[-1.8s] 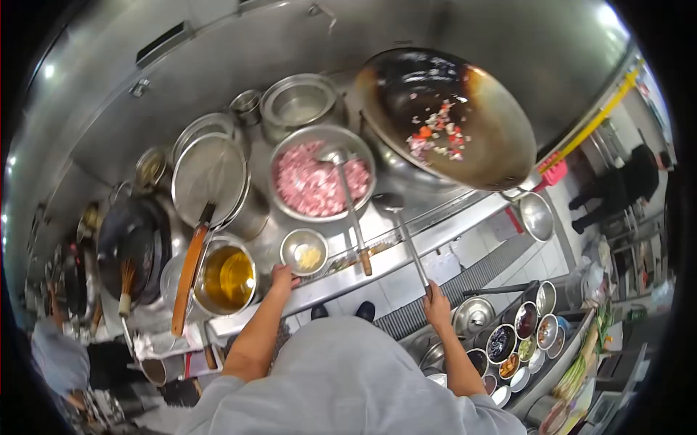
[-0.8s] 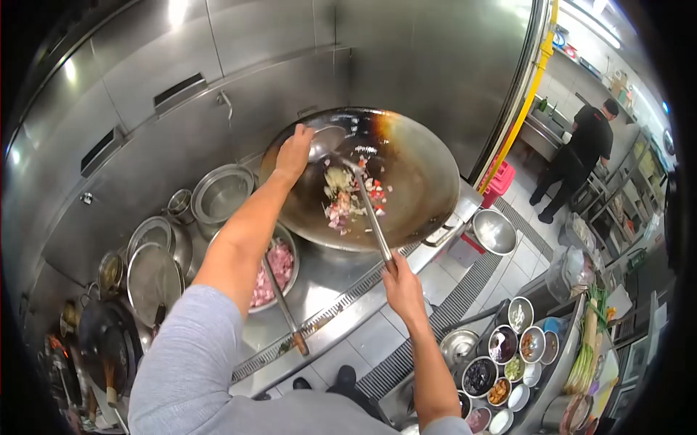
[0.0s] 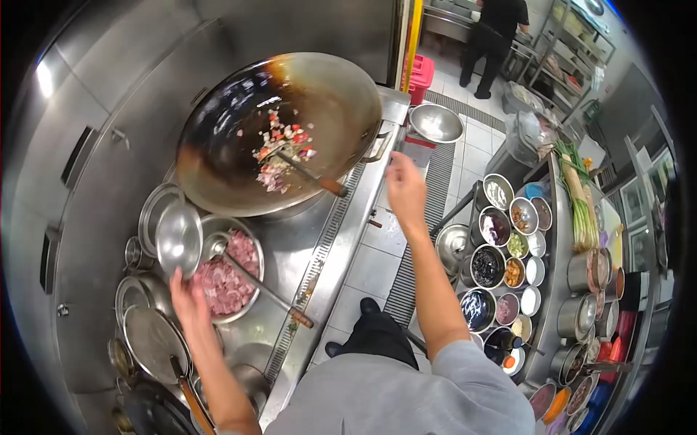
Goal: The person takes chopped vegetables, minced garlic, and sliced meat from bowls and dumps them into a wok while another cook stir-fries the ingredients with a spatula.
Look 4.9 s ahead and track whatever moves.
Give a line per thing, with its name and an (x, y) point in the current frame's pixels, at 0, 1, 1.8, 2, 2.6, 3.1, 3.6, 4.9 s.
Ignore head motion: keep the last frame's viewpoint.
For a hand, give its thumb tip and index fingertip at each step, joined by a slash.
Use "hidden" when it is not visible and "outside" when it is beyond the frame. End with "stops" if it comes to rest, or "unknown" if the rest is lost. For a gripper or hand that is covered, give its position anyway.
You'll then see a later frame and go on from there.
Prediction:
small steel bowl: (179, 239) (227, 285) (255, 345) stops
metal spatula with wooden handle: (305, 172) (305, 172) (301, 174) (292, 172) (314, 142) (289, 148) (298, 128) (298, 127)
chopped red and white vegetables: (282, 150) (282, 150) (282, 150) (274, 148) (271, 139) (272, 139) (282, 140) (289, 152)
left hand: (178, 269)/(181, 265) (222, 321)/(221, 320) (270, 357)/(266, 359) (271, 367)/(267, 366) (253, 374)/(251, 368) (227, 381)/(223, 374) (237, 384)/(233, 378) (227, 385)/(223, 379)
right hand: (387, 172)/(389, 160) (396, 172)/(395, 164) (330, 185)/(312, 171) (318, 174)/(307, 163) (352, 141)/(338, 132) (317, 140)/(307, 132) (327, 124)/(321, 117) (311, 120)/(307, 118)

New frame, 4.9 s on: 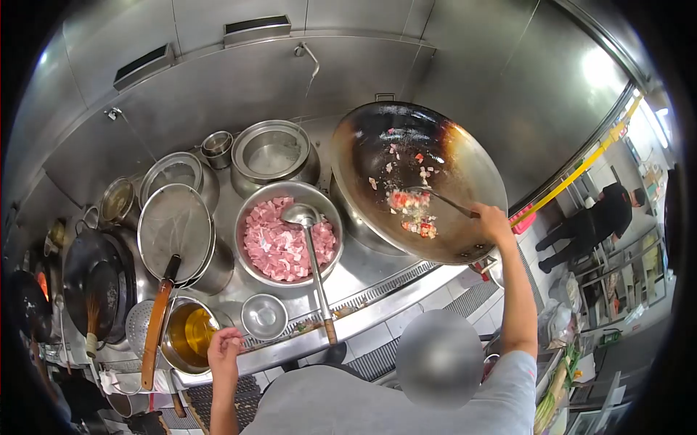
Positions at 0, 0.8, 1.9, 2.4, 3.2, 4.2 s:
metal spatula with wooden handle: (446, 201) (480, 247) (429, 225) (436, 235) stops
long steel ladle: (315, 270) (315, 270) (315, 270) (328, 269) (378, 294) hidden
left hand: (237, 339)/(234, 331) (255, 323)/(256, 313) (277, 319)/(272, 306) (259, 280)/(251, 275) (243, 271)/(239, 266) (241, 247)/(238, 247)
right hand: (474, 216)/(472, 210) (517, 268)/(511, 253) (455, 262)/(455, 249) (331, 303)/(336, 293) (397, 333)/(402, 325) (343, 225)/(345, 226)

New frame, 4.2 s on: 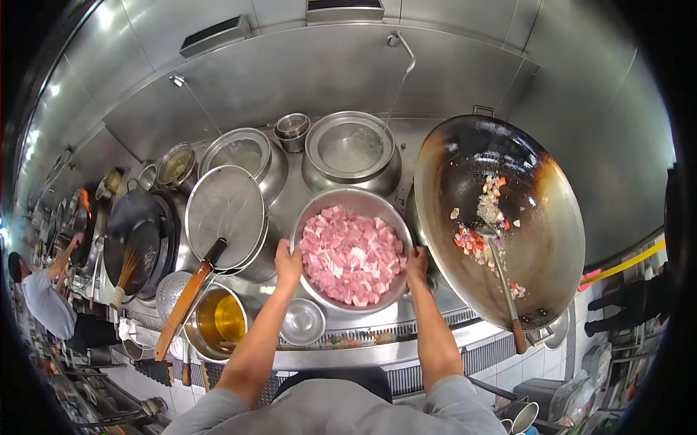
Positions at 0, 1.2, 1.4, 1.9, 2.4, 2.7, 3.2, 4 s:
small steel bowl: (302, 322) (302, 322) (302, 322) (302, 322) (302, 322) (302, 322) (300, 347) (342, 279)
large steel basin: (352, 249) (554, 186) (541, 200) (594, 175) (544, 144) (365, 225) (360, 304) (504, 401)
pile of diced raw meat: (351, 256) (549, 197) (539, 204) (508, 228) stops
left hand: (295, 248)/(292, 248) (450, 195)/(441, 173) (341, 312)/(340, 283) (282, 341)/(278, 325) (284, 350)/(279, 340) (288, 330)/(283, 326) (276, 356)/(278, 348) (309, 305)/(310, 291)
right hand: (411, 248)/(413, 248) (614, 164)/(615, 156) (565, 170)/(565, 160) (619, 181)/(618, 167) (630, 190)/(637, 174) (453, 241)/(454, 221) (411, 325)/(418, 319) (538, 425)/(545, 418)

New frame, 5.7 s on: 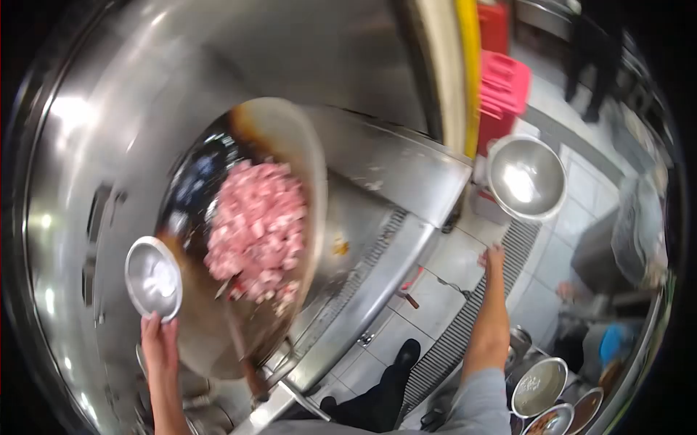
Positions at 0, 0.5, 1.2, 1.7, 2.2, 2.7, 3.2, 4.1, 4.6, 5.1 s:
small steel bowl: (154, 279) (142, 350) outside hidden hidden hidden hidden hidden hidden hidden
left hand: (152, 314)/(152, 305) (147, 376)/(146, 368) outside unknown
right hand: (489, 246)/(491, 242) (424, 346)/(434, 331) outside unknown

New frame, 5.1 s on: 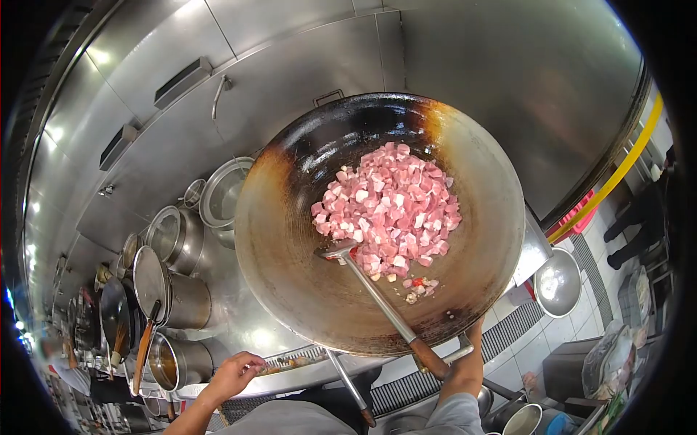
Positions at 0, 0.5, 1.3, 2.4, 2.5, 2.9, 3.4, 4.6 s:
metal spatula with wooden handle: (383, 304) (383, 304) (383, 304) (370, 296) (373, 295) (323, 307) (355, 297) (320, 341)
pile of diced raw meat: (388, 209) (388, 209) (388, 209) (388, 209) (388, 209) (388, 209) (372, 206) (313, 235)
left hand: (260, 368)/(262, 363) (256, 369)/(259, 365) (259, 371)/(261, 366) (196, 391)/(198, 384) (182, 397)/(184, 390) (172, 414)/(173, 409) (168, 396)/(168, 391) (170, 396)/(171, 392)
right hand: (473, 304)/(476, 302) (473, 305)/(476, 303) (474, 306)/(476, 304) (408, 380)/(422, 360) (393, 368)/(409, 348) (319, 389)/(324, 376) (348, 365)/(355, 352) (310, 428)/(311, 399)

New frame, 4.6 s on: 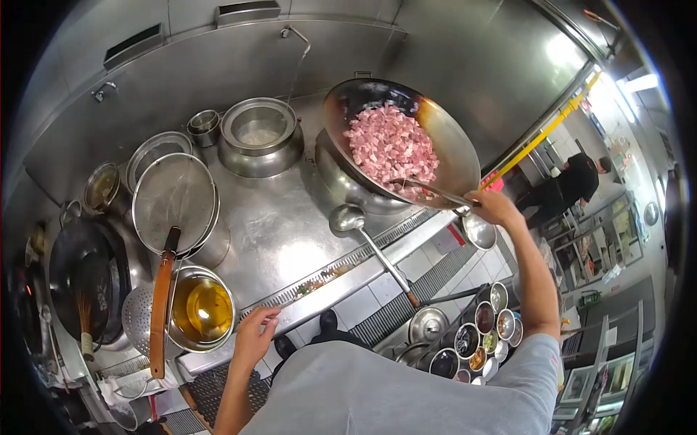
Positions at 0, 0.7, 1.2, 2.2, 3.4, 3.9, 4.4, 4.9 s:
metal spatula with wooden handle: (433, 191) (413, 167) (468, 169) (413, 168) (458, 157) (412, 156) (463, 149) (409, 135)
left hand: (275, 320)/(276, 312) (310, 293)/(311, 285) (304, 289)/(304, 282) (274, 340)/(274, 330) (283, 290)/(281, 284) (316, 272)/(316, 266) (314, 283)/(314, 277) (305, 287)/(303, 280)
right hand: (475, 210)/(468, 196) (445, 186)/(441, 177) (488, 181)/(487, 178) (427, 188)/(432, 175) (479, 170)/(477, 167) (440, 170)/(435, 160) (491, 174)/(491, 166) (441, 152)/(441, 145)

